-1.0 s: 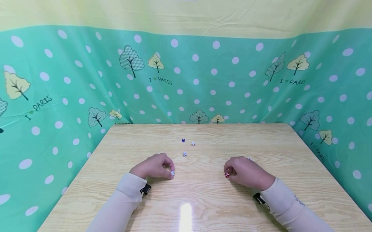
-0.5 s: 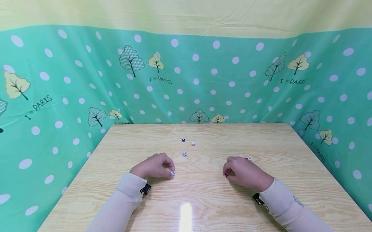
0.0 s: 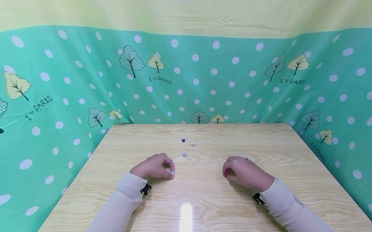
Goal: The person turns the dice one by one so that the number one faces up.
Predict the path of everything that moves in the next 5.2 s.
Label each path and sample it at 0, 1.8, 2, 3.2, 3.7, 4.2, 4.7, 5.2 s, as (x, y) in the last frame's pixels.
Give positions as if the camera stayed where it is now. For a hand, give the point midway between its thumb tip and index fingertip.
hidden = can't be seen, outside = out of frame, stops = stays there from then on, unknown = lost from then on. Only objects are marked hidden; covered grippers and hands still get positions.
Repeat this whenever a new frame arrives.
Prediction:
red die: (227, 173) (225, 175) (225, 175) (224, 173) (225, 173) (225, 173) (229, 168) (242, 158)
right hand: (225, 178) (223, 177) (223, 178) (223, 178) (224, 178) (223, 178) (227, 172) (241, 162)

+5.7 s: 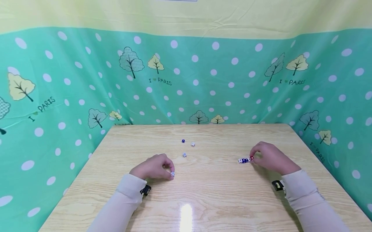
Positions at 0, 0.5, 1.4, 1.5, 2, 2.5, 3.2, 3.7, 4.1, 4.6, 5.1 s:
right hand: (250, 161) (252, 162) (251, 162) (251, 162) (247, 160) (222, 158) (200, 147) (191, 146) (191, 145) (195, 148) (204, 156)

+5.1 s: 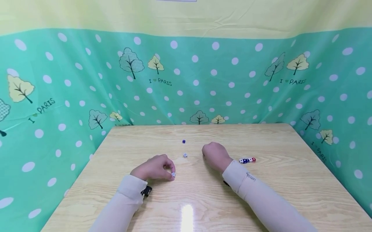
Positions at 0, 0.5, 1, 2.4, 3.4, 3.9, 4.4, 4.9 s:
right hand: (205, 156) (212, 167) (220, 178) (221, 179) (218, 180) (218, 179) (224, 177) (222, 177)

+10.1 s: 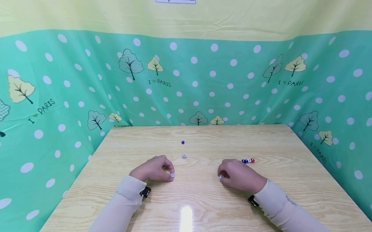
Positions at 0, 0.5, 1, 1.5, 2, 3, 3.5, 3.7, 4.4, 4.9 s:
white die: (221, 177) (220, 176) (222, 175) (223, 175) (224, 174) (234, 166) (234, 166) (234, 166) (236, 162) (237, 162)
right hand: (218, 180) (219, 179) (221, 179) (222, 179) (223, 177) (234, 170) (233, 168) (234, 169) (236, 165) (237, 165)

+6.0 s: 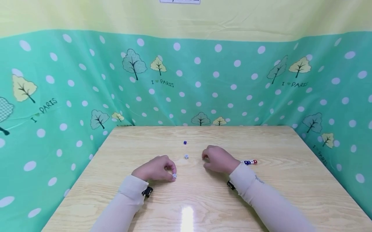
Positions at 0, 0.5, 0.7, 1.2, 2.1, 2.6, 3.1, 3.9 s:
white die: (187, 157) (187, 157) hidden hidden hidden (216, 175) stops
right hand: (202, 163) (189, 159) (187, 158) (187, 160) (211, 174) (213, 180) stops

